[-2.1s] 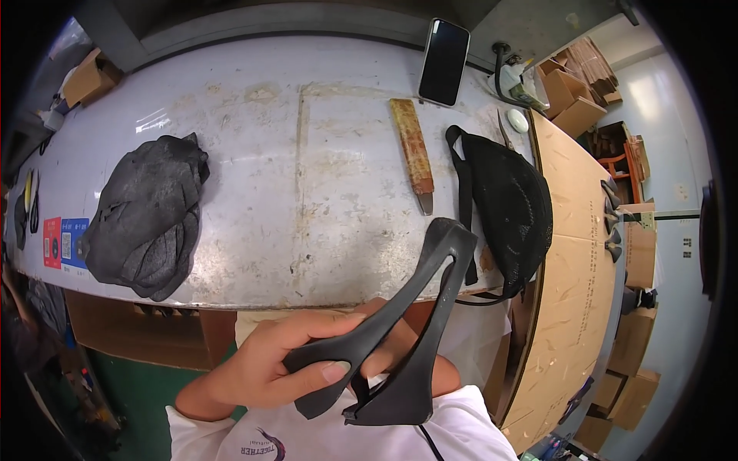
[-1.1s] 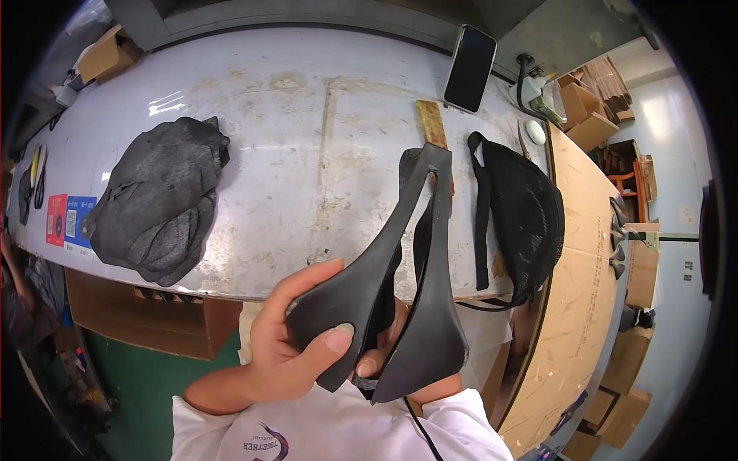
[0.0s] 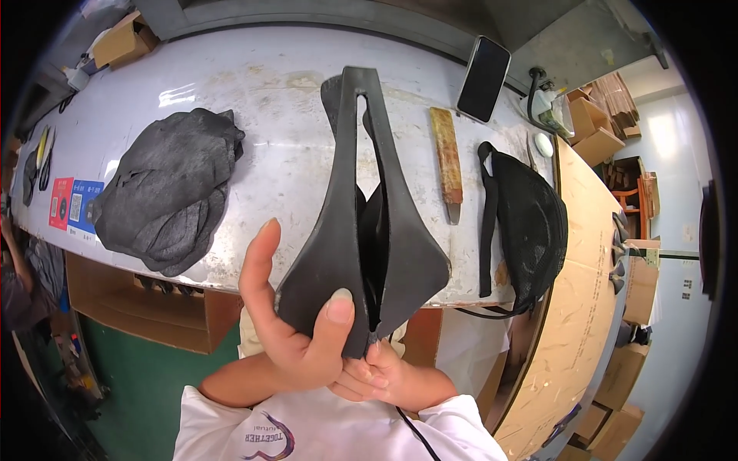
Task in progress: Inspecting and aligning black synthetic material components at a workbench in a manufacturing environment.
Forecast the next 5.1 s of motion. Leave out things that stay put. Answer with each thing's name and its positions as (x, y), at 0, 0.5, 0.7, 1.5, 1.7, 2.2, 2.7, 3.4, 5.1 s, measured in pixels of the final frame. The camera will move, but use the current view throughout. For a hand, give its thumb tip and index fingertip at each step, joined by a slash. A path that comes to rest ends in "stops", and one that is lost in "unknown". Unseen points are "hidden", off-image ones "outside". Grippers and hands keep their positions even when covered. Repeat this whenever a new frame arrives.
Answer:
black bicycle saddle shell: (363, 230) (348, 216) (351, 219) (359, 205) (249, 262) (303, 290) (292, 309) (286, 315) (267, 309)
left hand: (337, 304)/(267, 228) (332, 272)/(284, 200) (340, 275)/(299, 201) (329, 279)/(267, 206) (276, 265)/(297, 217) (342, 333)/(339, 263) (318, 308)/(344, 272) (328, 270)/(360, 255) (294, 313)/(323, 265)
right hand: (378, 336)/(377, 376) (390, 387)/(374, 347) (352, 413)/(376, 306) (369, 333)/(390, 308) (387, 363)/(402, 328) (410, 302)/(376, 292) (360, 308)/(374, 311) (341, 314)/(346, 319) (413, 312)/(363, 305)

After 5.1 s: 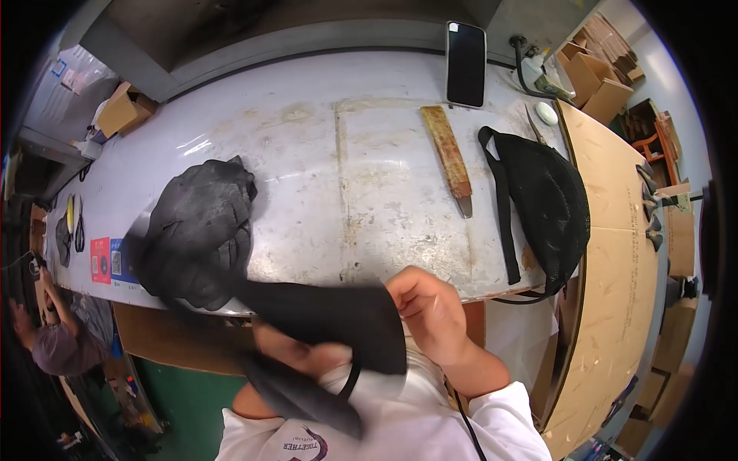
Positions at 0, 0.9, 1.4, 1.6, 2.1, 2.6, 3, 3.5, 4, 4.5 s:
black bicycle saddle shell: (294, 323) (321, 358) (342, 349) (354, 354) (320, 333) (337, 325) (341, 251) (250, 291) (256, 251) (346, 359)
left hand: (317, 323)/(342, 278) (308, 332)/(341, 270) (358, 317)/(362, 290) (355, 321)/(363, 296) (334, 309)/(344, 290) (326, 295)/(369, 303) (365, 322)/(380, 292) (328, 312)/(341, 294) (306, 305)/(313, 263) (358, 325)/(362, 309)
right hand: (424, 310)/(382, 310) (355, 294)/(364, 297) (375, 273)/(381, 287) (370, 274)/(378, 287) (375, 336)/(369, 337) (389, 329)/(370, 340) (400, 293)/(391, 289) (372, 318)/(378, 299) (376, 324)/(404, 288) (424, 282)/(435, 236)

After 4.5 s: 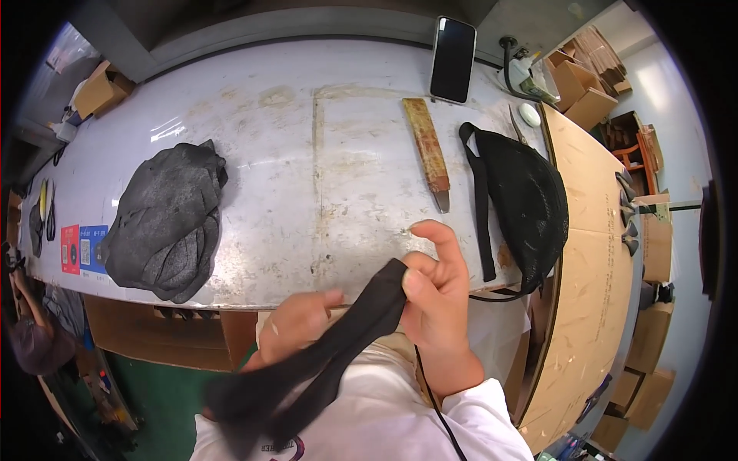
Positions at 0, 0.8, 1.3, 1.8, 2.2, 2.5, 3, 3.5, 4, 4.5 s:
black bicycle saddle shell: (317, 357) (349, 337) (347, 331) (358, 342) (367, 335) (334, 165) outside stops
black bicycle saddle shell: outside outside outside outside outside outside outside (207, 11) (329, 327) (331, 349)
left hand: (329, 321)/(333, 304) (336, 283)/(322, 301) (341, 278)/(343, 275) (349, 287)/(350, 297) (372, 286)/(356, 289) (333, 93)/(322, 90) (247, 23)/outside (191, 22)/(168, 14) (353, 333)/(350, 310) (344, 363)/(335, 346)
right hand: (401, 278)/(413, 230) (357, 278)/(361, 245) (371, 270)/(373, 273) (369, 274)/(377, 305) (383, 274)/(381, 289) (455, 244)/(452, 237) (449, 248)/(446, 249) (445, 244)/(442, 246) (349, 315)/(365, 291) (332, 343)/(347, 342)

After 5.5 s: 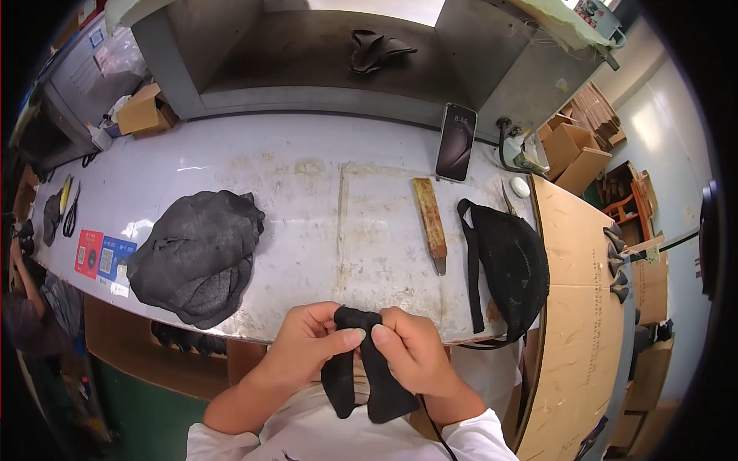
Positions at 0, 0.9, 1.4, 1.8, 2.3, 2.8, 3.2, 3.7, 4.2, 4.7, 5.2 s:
black bicycle saddle shell: (363, 363) (362, 374) (347, 365) (332, 356) (351, 362) (357, 357) (342, 381) (347, 389) (333, 322) (337, 336) (353, 312)
left hand: (356, 333)/(362, 324) (359, 320)/(363, 311) (337, 309)/(344, 301) (313, 301)/(318, 292) (355, 341)/(358, 330) (360, 334)/(348, 349) (366, 335)/(352, 357) (368, 351)/(354, 377) (355, 327)/(349, 329) (337, 308)/(336, 325) (378, 369)/(381, 375)
right hand: (373, 332)/(379, 342) (373, 360)/(364, 370) (359, 390)/(359, 391) (363, 402)/(370, 396) (358, 363)/(352, 349) (367, 363)/(366, 347) (388, 339)/(376, 328) (394, 334)/(381, 326) (364, 363)/(358, 323) (370, 354)/(353, 319) (380, 334)/(369, 298)

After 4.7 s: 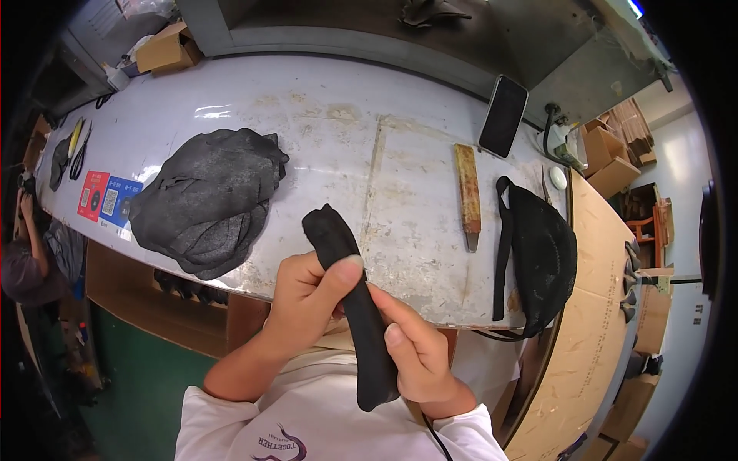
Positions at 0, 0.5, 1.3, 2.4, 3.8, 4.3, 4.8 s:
black bicycle saddle shell: (357, 305) (377, 279) (330, 310) (320, 347) (328, 332) (335, 317) (377, 327)
left hand: (361, 274)/(357, 292) (393, 346)/(394, 353) (362, 353)/(361, 317) (358, 372)/(359, 352) (364, 303)/(355, 302) (354, 277)/(365, 282) (313, 278)/(328, 285)
right hand: (390, 330)/(376, 288) (404, 309)/(398, 267) (403, 315)/(419, 250) (392, 321)/(394, 345) (398, 305)/(389, 328) (411, 301)/(375, 293) (439, 327)/(410, 323)

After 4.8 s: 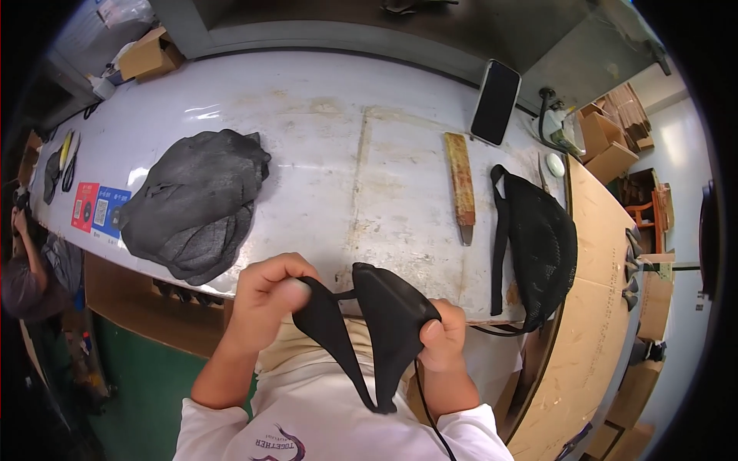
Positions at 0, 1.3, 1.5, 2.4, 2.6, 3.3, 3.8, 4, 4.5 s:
black bicycle saddle shell: (367, 328) (400, 320) (397, 317) (374, 341) (374, 338) (397, 332) (406, 316) (393, 313) (391, 303)
left hand: (297, 280)/(314, 285) (359, 310)/(346, 323) (354, 296)/(343, 316) (346, 316)/(343, 334) (361, 310)/(359, 332) (381, 301)/(370, 330) (377, 300)/(372, 317) (390, 311)/(396, 310) (377, 293)/(383, 298)
right hand: (431, 327)/(402, 322) (368, 344)/(394, 289) (369, 346)/(373, 312) (381, 341)/(391, 275) (391, 339)/(404, 273) (419, 326)/(426, 253) (430, 302)/(445, 242) (426, 289)/(442, 239) (424, 276)/(422, 231)

